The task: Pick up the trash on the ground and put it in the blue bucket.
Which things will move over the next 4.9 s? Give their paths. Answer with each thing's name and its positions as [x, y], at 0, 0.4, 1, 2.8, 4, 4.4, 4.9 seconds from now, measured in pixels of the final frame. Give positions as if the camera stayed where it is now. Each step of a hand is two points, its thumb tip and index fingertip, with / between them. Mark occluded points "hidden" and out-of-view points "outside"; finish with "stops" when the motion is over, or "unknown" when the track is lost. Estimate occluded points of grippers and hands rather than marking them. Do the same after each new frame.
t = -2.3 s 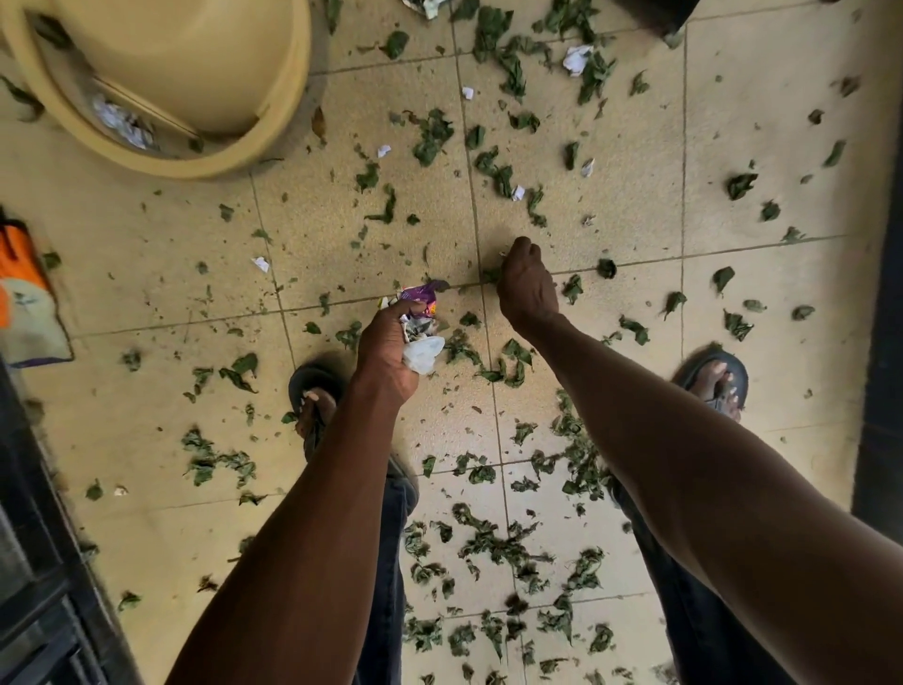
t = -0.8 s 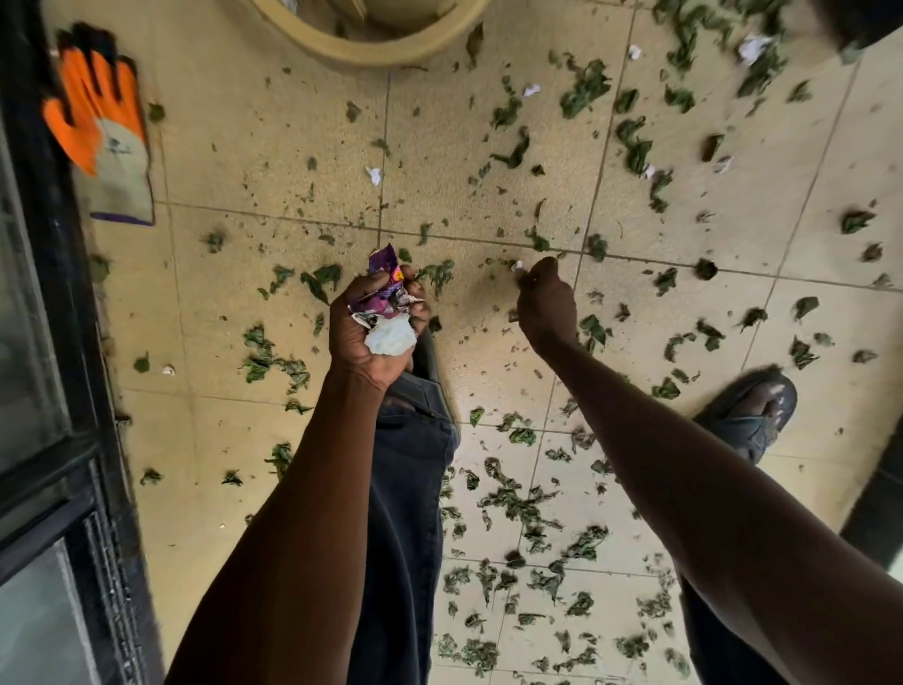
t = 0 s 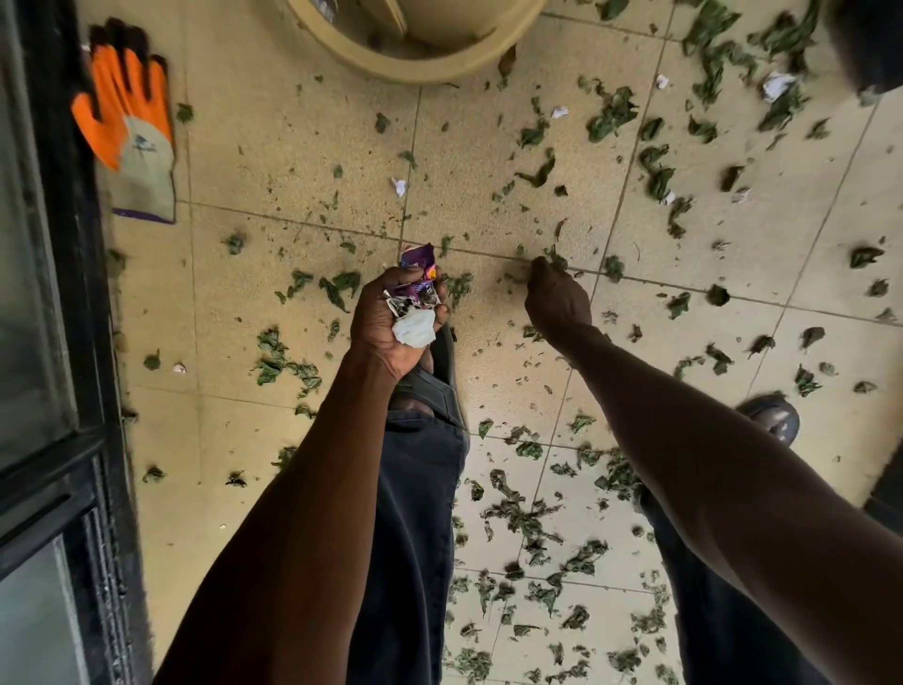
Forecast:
bunch of purple and white wrappers: [413, 298] [373, 291] [373, 278] outside outside outside outside
left hand: [428, 276]/[439, 273] [350, 251]/[357, 245] [340, 245]/[344, 240] unknown
right hand: [542, 276]/[538, 275] [451, 231]/[435, 222] [436, 212]/[426, 217] unknown

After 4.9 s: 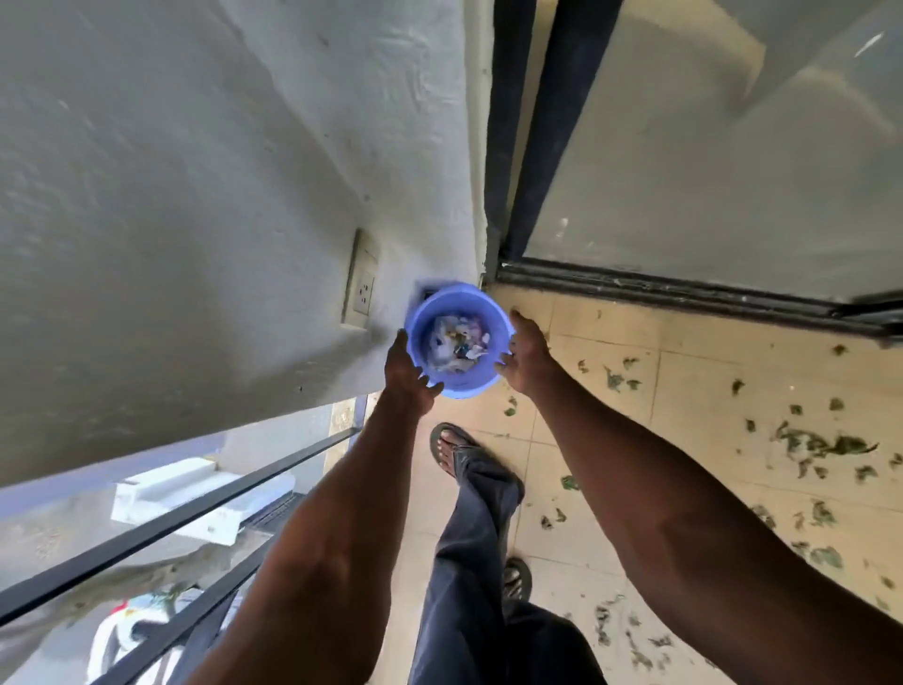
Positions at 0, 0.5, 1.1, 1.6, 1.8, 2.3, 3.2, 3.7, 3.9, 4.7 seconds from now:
left hand: [417, 325]/[435, 341] [555, 543]/[558, 528] outside outside outside outside outside outside outside outside
right hand: [505, 313]/[499, 323] [597, 556]/[582, 546] outside outside outside outside outside outside outside outside

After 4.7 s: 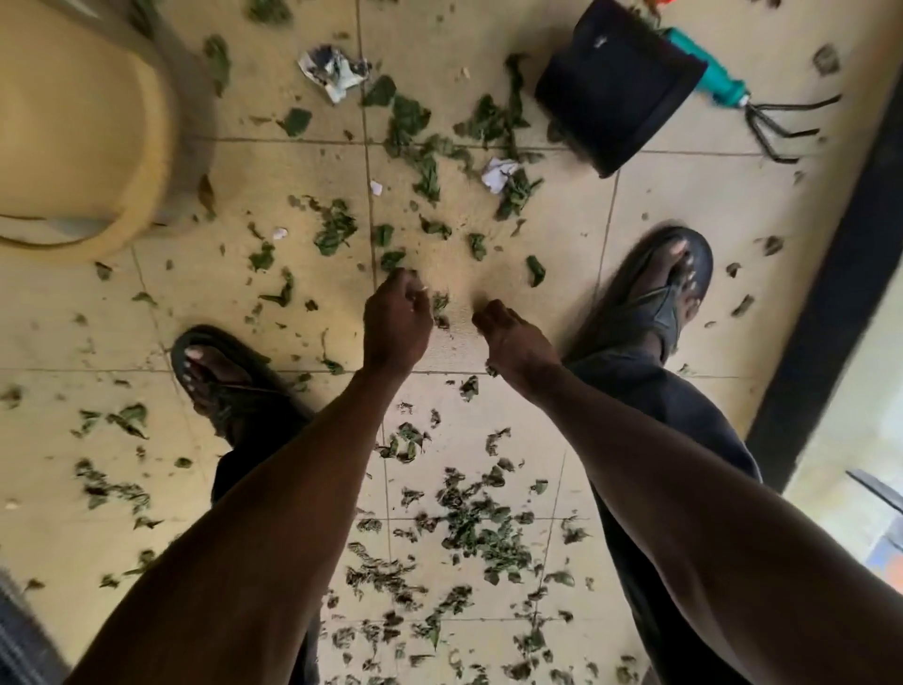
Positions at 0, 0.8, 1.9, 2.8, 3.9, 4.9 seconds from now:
crumpled black-and-white wrapper: [333, 72] [333, 72] [333, 72] [283, 169] [244, 244] [217, 16]
left hand: [422, 293]/[422, 288] [428, 274]/[430, 271] [270, 222]/[280, 244] [233, 258]/[249, 259] [219, 193]/[221, 216] outside
right hand: [499, 351]/[475, 309] [509, 190]/[500, 159] [388, 184]/[376, 170] [273, 158]/[283, 143] [309, 135]/[304, 134] outside

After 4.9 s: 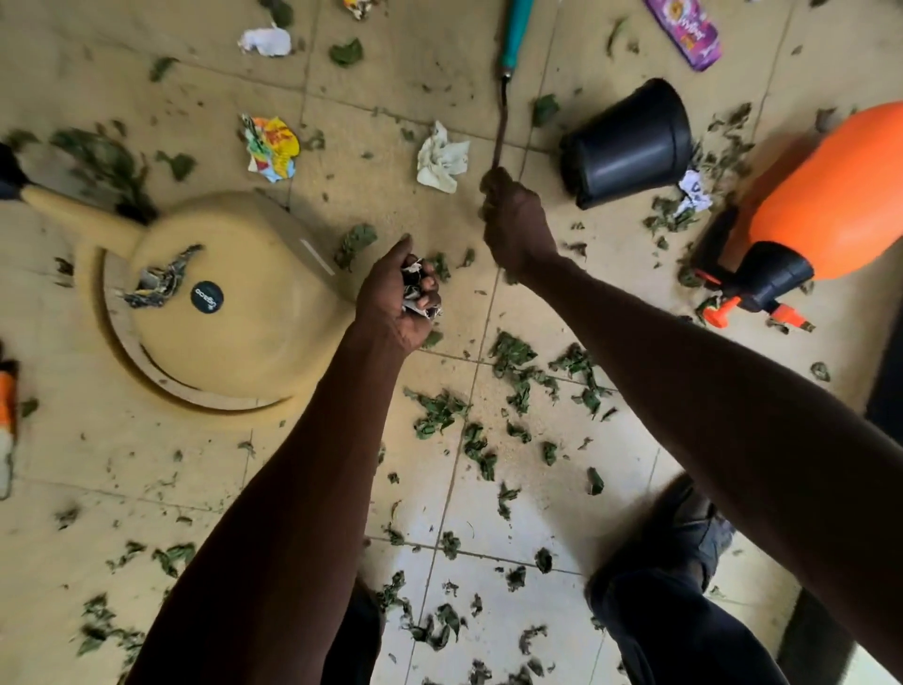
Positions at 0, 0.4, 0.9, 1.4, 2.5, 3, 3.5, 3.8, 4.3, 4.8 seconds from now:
crumpled black-and-white wrapper: [415, 288] [397, 301] [510, 349] hidden hidden hidden hidden hidden hidden hidden
crumpled cream paper: [442, 157] [438, 182] [516, 301] [688, 287] [534, 235] [332, 165] [356, 148] [387, 163] [401, 117] [564, 37]
crumpled lavender-white paper: [693, 192] [693, 192] [693, 192] [693, 192] [626, 243] [453, 164] hidden hidden hidden hidden
flat purple sachet: [686, 28] [686, 28] [686, 28] [686, 28] [686, 28] [686, 28] [686, 28] [686, 28] [686, 28] outside
left hand: [416, 241]/[416, 263] [394, 257]/[391, 278] [506, 273]/[532, 300] [704, 246]/[712, 282] [544, 182]/[543, 210] [316, 90]/[305, 122] [339, 101]/[343, 120] [370, 121]/[377, 138] [391, 76]/[397, 90] outside
right hand: [497, 212]/[481, 202] [449, 201]/[440, 186] [526, 329]/[538, 321] [810, 300]/[787, 286] [625, 264]/[644, 246] [460, 150]/[453, 157] [421, 104]/[426, 88] [441, 122]/[422, 106] [450, 127]/[429, 109] outside

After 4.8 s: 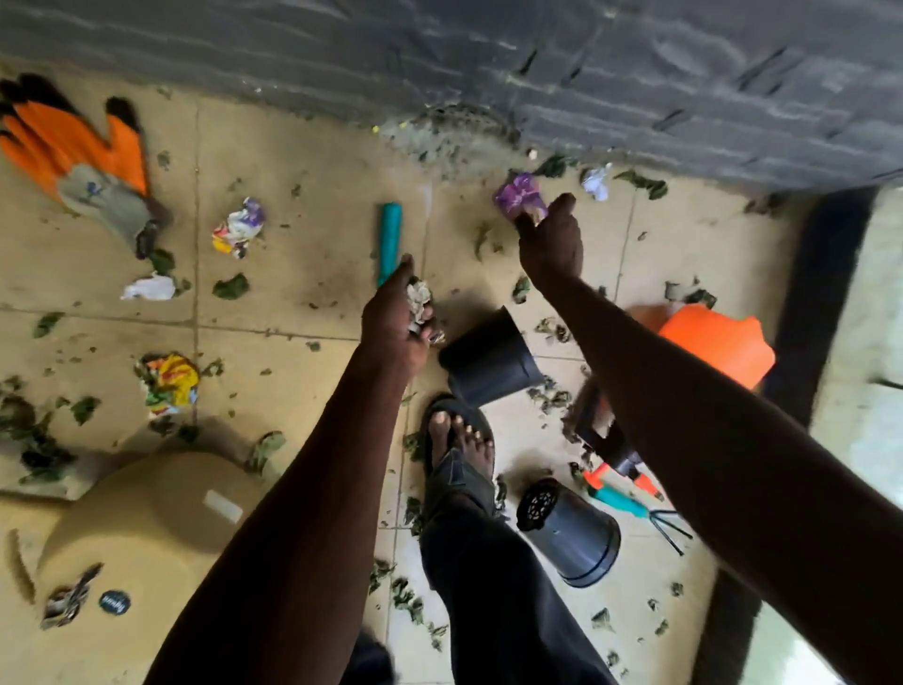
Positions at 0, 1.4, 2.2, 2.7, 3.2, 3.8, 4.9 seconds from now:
flat purple sachet: [519, 196] [404, 243] [180, 368] [47, 442] [69, 402] [118, 372] hidden
crumpled yellow wrapper: hidden hidden hidden [161, 378] hidden hidden outside
right hand: [523, 210]/[552, 213] [382, 268]/[361, 268] unknown

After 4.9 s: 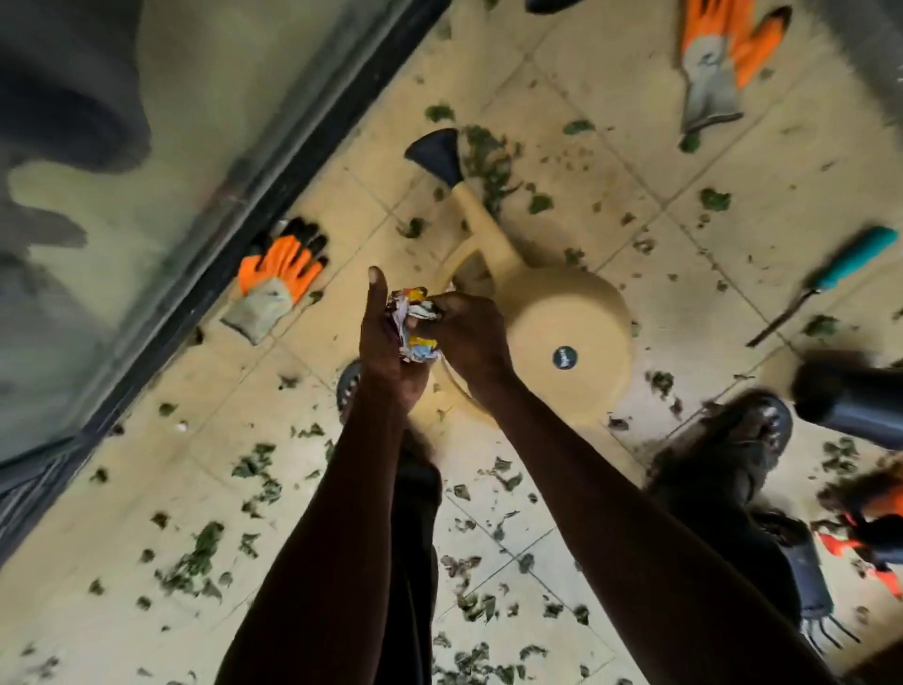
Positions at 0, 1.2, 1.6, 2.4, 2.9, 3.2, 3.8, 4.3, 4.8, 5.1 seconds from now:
crumpled yellow wrapper: [419, 322] [392, 354] [363, 374] [363, 479] hidden hidden hidden hidden hidden hidden
crumpled silver-white wrapper: [447, 297] [447, 297] [438, 300] [415, 407] hidden hidden hidden hidden hidden hidden
left hand: [396, 274]/[430, 301] [399, 336]/[397, 338] [364, 347]/[360, 349] [351, 439]/[350, 439] unknown
right hand: [404, 323]/[412, 318] [483, 319]/[485, 306] [443, 324]/[432, 318] [409, 419]/[408, 414] unknown

